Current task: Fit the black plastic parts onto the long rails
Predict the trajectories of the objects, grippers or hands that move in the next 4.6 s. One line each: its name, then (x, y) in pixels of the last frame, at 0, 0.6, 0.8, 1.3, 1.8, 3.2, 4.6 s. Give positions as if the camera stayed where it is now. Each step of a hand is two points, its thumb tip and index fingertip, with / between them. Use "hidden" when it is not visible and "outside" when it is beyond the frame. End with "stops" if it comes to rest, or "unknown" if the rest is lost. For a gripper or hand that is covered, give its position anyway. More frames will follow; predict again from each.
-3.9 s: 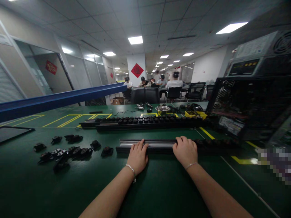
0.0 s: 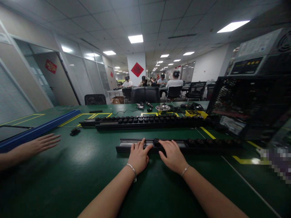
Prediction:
small black plastic part: (156, 143) (151, 143) (150, 143) (151, 142) (149, 142) (143, 142) (132, 142)
left hand: (146, 156)/(152, 145) (147, 156)/(155, 145) (148, 157)/(155, 144) (149, 156)/(155, 143) (148, 156)/(153, 144) (144, 154)/(147, 141) (134, 150)/(136, 141)

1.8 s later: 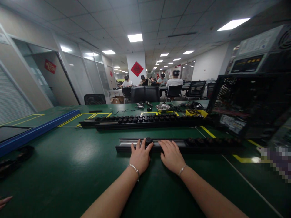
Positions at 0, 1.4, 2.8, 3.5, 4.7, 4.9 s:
small black plastic part: (149, 142) (143, 142) (132, 142) (125, 141) (104, 140) (101, 140)
left hand: (148, 155)/(153, 143) (144, 154)/(147, 141) (134, 149)/(136, 141) (126, 150)/(129, 140) unknown

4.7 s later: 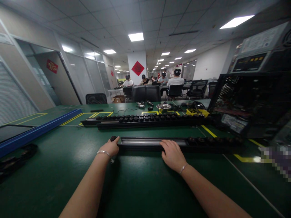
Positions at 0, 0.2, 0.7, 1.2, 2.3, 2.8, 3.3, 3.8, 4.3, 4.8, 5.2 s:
small black plastic part: (105, 139) (102, 139) (78, 150) stops
right hand: (164, 150)/(159, 143) (164, 151)/(159, 143) (164, 151)/(159, 144) (164, 151)/(159, 143) (177, 140)/(179, 138) (177, 140)/(178, 138) (177, 139)/(179, 135) (176, 140)/(177, 136) (174, 140)/(175, 135) (172, 141)/(172, 135) (171, 141)/(171, 135)

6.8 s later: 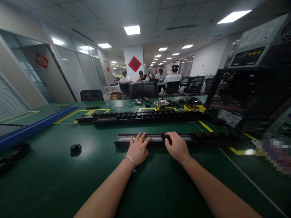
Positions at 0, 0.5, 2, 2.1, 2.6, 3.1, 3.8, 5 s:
small black plastic part: (167, 137) (164, 137) (158, 136) (157, 136) (151, 136) (148, 136) (145, 137) (140, 137)
left hand: (146, 150)/(151, 139) (155, 151)/(163, 142) (160, 145)/(163, 137) (159, 145)/(162, 137) (153, 145)/(156, 137) (148, 146)/(153, 137) (146, 147)/(150, 137) (142, 147)/(144, 136)

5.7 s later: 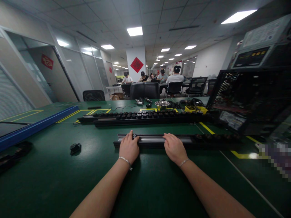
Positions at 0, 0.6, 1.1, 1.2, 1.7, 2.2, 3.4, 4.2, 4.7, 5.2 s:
small black plastic part: (135, 137) (130, 137) (125, 135) (124, 135) (122, 135) hidden hidden (90, 144) stops
left hand: (135, 143)/(138, 137) (132, 142)/(135, 138) (126, 141)/(130, 138) (125, 141)/(129, 138) (122, 140)/(127, 138) (120, 138)/(123, 139) (111, 138)/(114, 140) (101, 140)/(95, 137) (144, 140)/(145, 133) (147, 140)/(147, 135)
right hand: (166, 140)/(162, 137) (166, 140)/(162, 138) (166, 140)/(162, 138) (166, 140)/(162, 138) (166, 140)/(162, 138) (166, 140)/(162, 138) (166, 141)/(162, 138) (166, 140)/(162, 138) (166, 141)/(162, 138) (181, 137)/(183, 129)

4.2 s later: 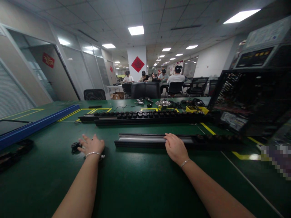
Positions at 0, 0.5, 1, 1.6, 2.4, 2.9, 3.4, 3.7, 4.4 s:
small black plastic part: hidden hidden hidden hidden (186, 138) (183, 139) (181, 139) (180, 139) (177, 138)
left hand: (102, 139)/(96, 136) (145, 140)/(146, 133) (148, 140)/(148, 134) stops
right hand: (167, 140)/(163, 138) (167, 141)/(163, 138) (182, 137)/(184, 129) (187, 137)/(191, 130) (184, 136)/(188, 131) (182, 137)/(185, 131) (179, 137)/(182, 131) (179, 137)/(181, 131) (175, 138)/(177, 132)

